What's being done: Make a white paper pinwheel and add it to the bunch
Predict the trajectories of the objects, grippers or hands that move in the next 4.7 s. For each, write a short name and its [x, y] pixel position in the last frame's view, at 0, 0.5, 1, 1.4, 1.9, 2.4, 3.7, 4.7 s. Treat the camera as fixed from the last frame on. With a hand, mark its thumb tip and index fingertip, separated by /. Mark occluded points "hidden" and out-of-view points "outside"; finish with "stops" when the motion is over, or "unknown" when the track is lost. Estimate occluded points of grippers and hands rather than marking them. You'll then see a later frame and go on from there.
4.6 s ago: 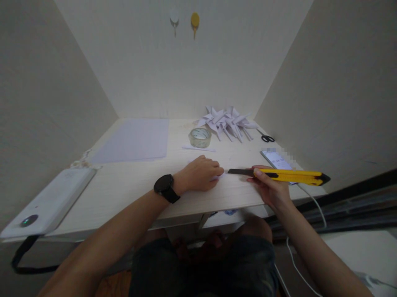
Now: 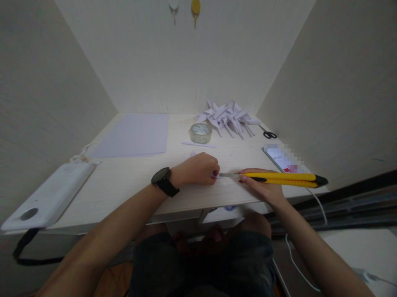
yellow utility knife: [277, 178] [277, 179] [277, 179] [278, 179] [278, 179] [280, 182] [284, 172] [284, 170]
white paper square with diagonal slits: [194, 155] [198, 178] [198, 175] [198, 175] [198, 175] stops
left hand: [212, 177]/[215, 179] [213, 174]/[220, 171] [214, 173]/[215, 175] [213, 173]/[215, 175] [213, 173]/[215, 175] [215, 172]/[216, 174] [214, 154]/[218, 153] [196, 174]/[195, 153]
right hand: [240, 176]/[239, 176] [240, 178]/[239, 178] [240, 178]/[239, 178] [241, 178]/[239, 178] [241, 178]/[240, 178] [240, 177]/[239, 177] [268, 164]/[266, 165] [287, 159]/[267, 164]

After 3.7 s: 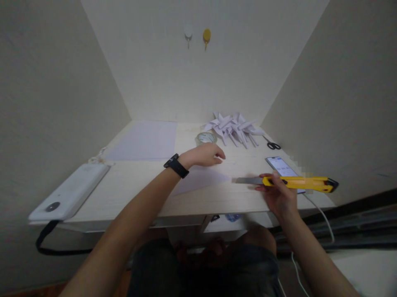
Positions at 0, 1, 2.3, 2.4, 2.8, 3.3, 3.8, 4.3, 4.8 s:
yellow utility knife: [287, 182] [287, 180] [239, 168] [241, 166] [236, 160] [229, 159] [236, 157] stops
white paper square with diagonal slits: [201, 178] [201, 178] [198, 171] [198, 168] [193, 165] [191, 157] [201, 152] stops
left hand: [219, 162]/[223, 161] [200, 179]/[201, 159] [208, 162]/[198, 152] [206, 156]/[196, 150] [202, 148]/[197, 151] [197, 142]/[193, 150] [183, 133]/[186, 143] [199, 156]/[205, 148] [194, 151]/[193, 154]
right hand: [271, 173]/[269, 174] [290, 169]/[270, 174] [233, 157]/[219, 168] [234, 156]/[221, 167] [229, 152]/[216, 159] [220, 152]/[211, 165] [229, 150]/[226, 163] [235, 148]/[230, 163] [233, 147]/[222, 156]

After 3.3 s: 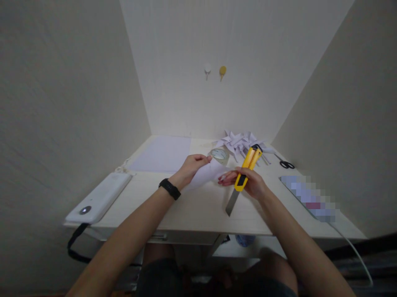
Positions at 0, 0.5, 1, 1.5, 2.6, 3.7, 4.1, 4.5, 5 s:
yellow utility knife: [244, 175] [251, 174] [255, 174] [253, 174] [251, 179] [266, 174] [260, 181] [260, 183] [257, 185]
white paper square with diagonal slits: [208, 172] [217, 167] [220, 166] [218, 166] [213, 175] [215, 168] stops
left hand: [214, 158]/[209, 164] [201, 148]/[202, 158] [215, 171]/[220, 163] [209, 165]/[207, 168] [218, 167]/[218, 165] [209, 164]/[214, 162] stops
right hand: [236, 168]/[227, 180] [244, 166]/[241, 179] [250, 165]/[245, 179] [248, 164]/[237, 172] [242, 172]/[232, 186] [245, 166]/[241, 167] [234, 171]/[234, 169] [234, 173]/[234, 169] [233, 176]/[232, 172]

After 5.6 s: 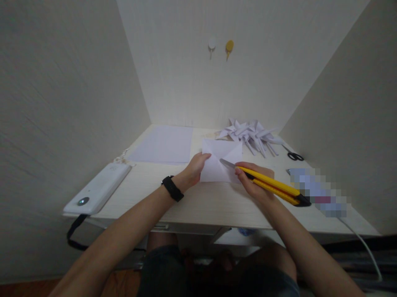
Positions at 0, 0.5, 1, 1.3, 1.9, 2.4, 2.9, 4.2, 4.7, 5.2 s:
yellow utility knife: [264, 181] [263, 183] [264, 184] [255, 192] [241, 199] [233, 190] [236, 193] [240, 190] [276, 179] [268, 180]
white paper square with diagonal slits: [220, 162] [220, 162] [220, 162] [219, 162] [215, 163] [214, 164] [214, 165] [213, 156] [218, 162] [209, 150]
left hand: [212, 156]/[217, 155] [213, 156]/[218, 156] [215, 155]/[218, 158] [214, 155]/[220, 157] [213, 154]/[218, 158] [212, 153]/[213, 163] [213, 153]/[213, 164] [208, 150]/[213, 154] [212, 158]/[216, 155] [200, 146]/[202, 145]
right hand: [238, 169]/[235, 168] [236, 171]/[234, 171] [238, 169]/[237, 167] [231, 180]/[232, 176] [229, 192]/[223, 178] [224, 182]/[222, 171] [226, 185]/[221, 173] [227, 183]/[228, 171] [264, 174]/[265, 164] [272, 180]/[260, 169]

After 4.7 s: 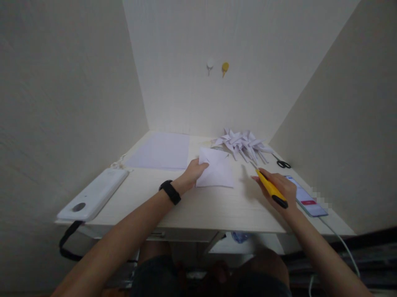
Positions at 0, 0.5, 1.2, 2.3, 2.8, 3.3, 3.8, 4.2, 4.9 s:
yellow utility knife: [268, 184] [261, 186] [252, 178] hidden [252, 180] stops
white paper square with diagonal slits: [215, 168] [207, 157] [210, 162] [214, 182] stops
left hand: [210, 165]/[213, 162] [199, 153]/[200, 152] [203, 158]/[204, 159] [198, 159]/[196, 155] [129, 173]/[133, 169] [130, 172]/[133, 167] [121, 169]/[122, 166] [116, 167]/[122, 165] [126, 164]/[133, 158]
right hand: [257, 180]/[258, 171] [264, 186]/[253, 175] [255, 180]/[242, 170] [230, 169]/[224, 166] [225, 175]/[219, 173] stops

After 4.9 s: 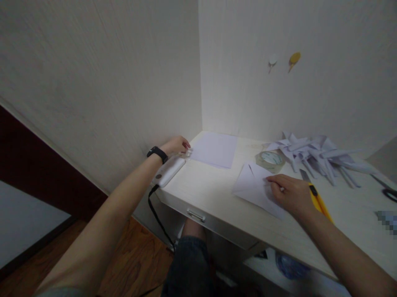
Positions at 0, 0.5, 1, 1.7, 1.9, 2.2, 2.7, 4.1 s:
small thin white pin: hidden hidden hidden hidden hidden [183, 151] [244, 157] [268, 168]
left hand: [184, 152]/[189, 149] [184, 152]/[187, 148] [183, 156]/[183, 154] [186, 155]/[185, 154] [183, 153]/[184, 152] [180, 151]/[181, 149] [245, 161]/[239, 160] [269, 165]/[264, 171]
right hand: [274, 182]/[267, 181] [273, 182]/[267, 181] [273, 183]/[266, 182] [273, 182]/[267, 181] [273, 182]/[267, 181] [273, 182]/[266, 182] [271, 175]/[265, 167] [272, 172]/[268, 171]

